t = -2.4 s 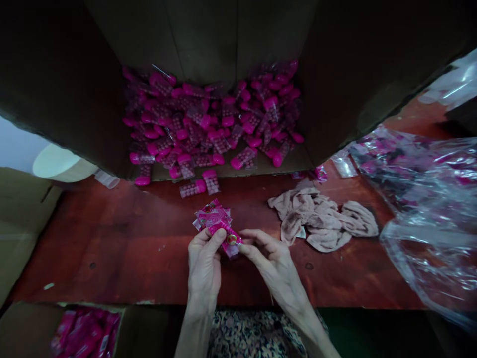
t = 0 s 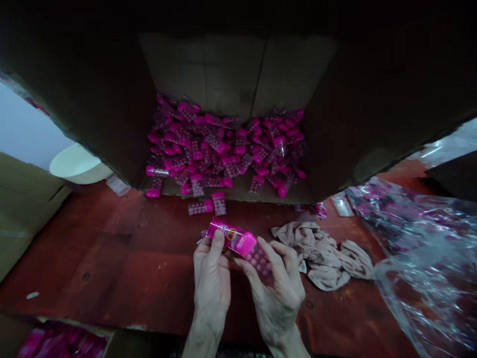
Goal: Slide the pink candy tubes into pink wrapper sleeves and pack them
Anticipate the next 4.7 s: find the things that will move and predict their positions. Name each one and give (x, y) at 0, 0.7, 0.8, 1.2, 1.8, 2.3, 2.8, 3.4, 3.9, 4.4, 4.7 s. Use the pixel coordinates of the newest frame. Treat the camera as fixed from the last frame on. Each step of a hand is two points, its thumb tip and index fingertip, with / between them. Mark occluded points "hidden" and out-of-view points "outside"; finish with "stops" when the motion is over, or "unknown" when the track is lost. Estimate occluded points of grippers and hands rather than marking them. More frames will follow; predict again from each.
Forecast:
pink printed wrapper sleeve: (230, 237) (234, 235) (233, 235) (238, 236) (241, 250) (236, 242) (236, 240) (238, 236) (237, 238) (251, 245) (248, 244)
clear candy tube with pink cap: (256, 255) (265, 258) (265, 258) (271, 258) (274, 263) (271, 261) (271, 260) (274, 263) (274, 237) stops
left hand: (221, 228)/(223, 232) (251, 241)/(240, 230) (248, 240)/(239, 228) (255, 243)/(250, 239) (259, 248)/(250, 240) (244, 238)/(246, 235) (252, 240)/(250, 236) (257, 245)/(256, 247) (253, 243)/(255, 245) (255, 252)/(253, 244) (243, 241)/(241, 242)
right hand: (247, 254)/(257, 239) (256, 257)/(264, 245) (252, 258)/(261, 246) (256, 257)/(266, 247) (263, 261)/(269, 251) (259, 263)/(267, 252) (263, 260)/(267, 250) (260, 263)/(269, 253) (279, 243)/(284, 224) (268, 250)/(267, 264) (275, 243)/(268, 234)

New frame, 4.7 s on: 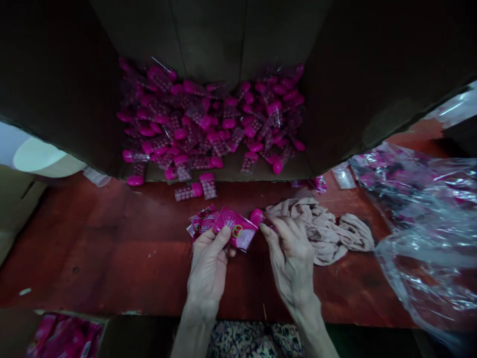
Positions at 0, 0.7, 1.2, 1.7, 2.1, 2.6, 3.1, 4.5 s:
pink printed wrapper sleeve: (236, 229) (219, 226) (219, 228) (223, 232) (219, 230) (217, 227) (224, 220) (234, 235)
clear candy tube with pink cap: (262, 219) (258, 232) (261, 227) (261, 214) (262, 217) (244, 238) (245, 238) (246, 251)
left hand: (229, 225)/(228, 227) (213, 220)/(212, 225) (216, 220)/(213, 219) (228, 224)/(222, 226) (212, 219)/(210, 222) (208, 216)/(211, 219) (232, 224)/(220, 216) (247, 246)/(246, 250)
right hand: (265, 225)/(259, 216) (258, 240)/(263, 230) (263, 231)/(265, 221) (245, 236)/(241, 237) (267, 220)/(268, 216) (244, 247)/(249, 241) (243, 246)/(246, 241) (242, 262)/(254, 251)

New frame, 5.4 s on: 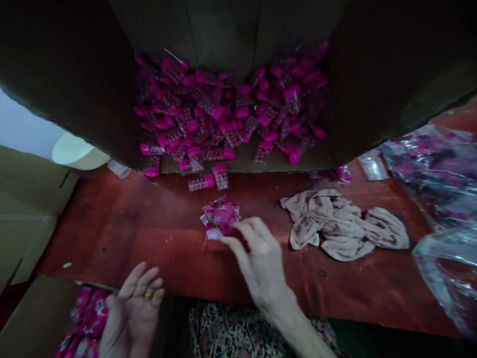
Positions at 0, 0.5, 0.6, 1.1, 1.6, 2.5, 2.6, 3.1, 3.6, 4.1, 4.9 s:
pink printed wrapper sleeve: (221, 230) (213, 223) (213, 221) (218, 229) (191, 216) (185, 207) (186, 206) (205, 202) (212, 203) (233, 198) (238, 207)
clear candy tube with pink cap: (221, 177) (221, 177) (221, 177) (221, 177) (221, 177) (235, 180) (238, 190) (237, 225) (239, 229) (252, 228) (259, 235)
left hand: (113, 288)/(138, 267) (203, 228)/(206, 228) (212, 226)/(214, 222) (216, 225)/(213, 226) (191, 213)/(187, 214) (180, 201)/(178, 202) (181, 201)/(179, 199) (198, 196)/(205, 197) (205, 198)/(211, 201) (243, 208)/(230, 198) (249, 223)/(257, 215)
right hand: (229, 231)/(232, 228) (223, 229)/(218, 232) (223, 231)/(217, 227) (226, 230)/(227, 249) (211, 217)/(206, 226) (238, 187)/(237, 175) (237, 197)/(239, 185) (237, 232)/(239, 216) (241, 237)/(243, 220) (249, 235)/(253, 216) (261, 244)/(266, 221)

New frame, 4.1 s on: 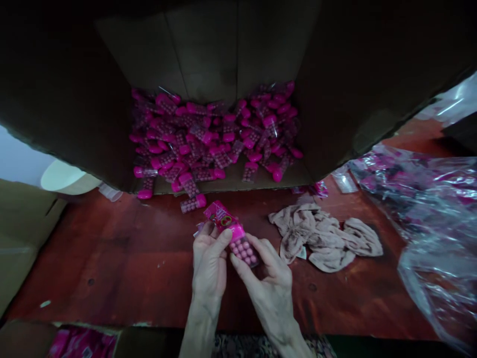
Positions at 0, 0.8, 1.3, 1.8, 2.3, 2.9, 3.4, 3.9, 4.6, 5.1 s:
pink printed wrapper sleeve: (223, 219) (227, 228) (231, 232) (233, 236) (223, 236) (225, 236) (227, 226) (231, 238) (227, 239) (222, 241)
clear candy tube with pink cap: (242, 247) (248, 253) (252, 252) (251, 256) (240, 255) (241, 255) (244, 243) (248, 252) (240, 253) (237, 256)
left hand: (232, 228)/(221, 218) (238, 242)/(245, 234) (241, 246)/(254, 236) (242, 244)/(252, 239) (221, 240)/(237, 235) (219, 232)/(239, 236) (235, 240)/(246, 237) (239, 249)/(251, 252) (224, 238)/(233, 235) (221, 240)/(236, 235)
right hand: (240, 254)/(242, 235) (250, 263)/(253, 240) (250, 263)/(261, 236) (248, 266)/(254, 252) (243, 267)/(244, 250) (243, 265)/(243, 249) (248, 255)/(245, 229) (250, 259)/(250, 240) (237, 266)/(240, 248) (239, 268)/(240, 249)

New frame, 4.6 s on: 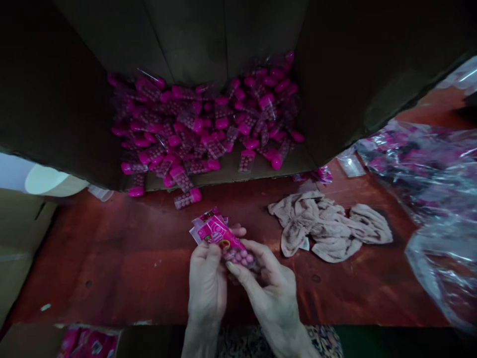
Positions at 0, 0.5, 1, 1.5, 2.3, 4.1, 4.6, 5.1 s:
clear candy tube with pink cap: (236, 251) (232, 255) (226, 249) (234, 251) (235, 252) hidden hidden hidden
left hand: (217, 236)/(228, 231) (214, 239)/(231, 232) (205, 227)/(230, 227) (218, 239)/(237, 235) (228, 245)/(242, 237) (328, 226)/(332, 224) (283, 210)/(284, 211) (209, 222)/(208, 225)
right hand: (234, 264)/(237, 245) (236, 267)/(236, 246) (226, 264)/(227, 261) (235, 269)/(227, 270) (234, 264)/(228, 270) (332, 231)/(321, 223) (331, 219)/(321, 221) (330, 222)/(320, 219)

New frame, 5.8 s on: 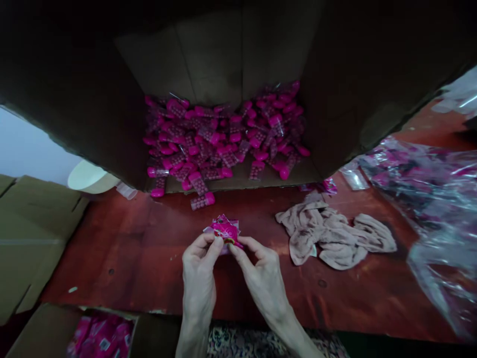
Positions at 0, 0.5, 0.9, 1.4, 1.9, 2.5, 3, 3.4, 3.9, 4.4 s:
pink printed wrapper sleeve: (227, 235) (182, 241) (168, 237) (182, 232) (201, 230) (206, 227) (219, 223) (226, 221) (226, 220) (226, 224)
clear candy tube with pink cap: (203, 201) (203, 201) (208, 196) (240, 215) (249, 216) (236, 243) (236, 243) (244, 241) (244, 245) (245, 248)
left hand: (224, 238)/(221, 239) (182, 237)/(178, 236) (168, 229)/(165, 233) (177, 222)/(179, 227) (195, 220)/(199, 227) (202, 218)/(207, 218) (215, 218)/(217, 223) (233, 227)/(224, 221) (239, 233)/(232, 224) (236, 232)/(241, 231)
right hand: (233, 243)/(226, 237) (201, 217)/(198, 217) (197, 205)/(200, 200) (253, 232)/(235, 223) (253, 224)/(255, 214) (240, 255)/(241, 236) (242, 255)/(242, 236) (248, 253)/(247, 234) (248, 258)/(247, 235) (245, 260)/(246, 238)

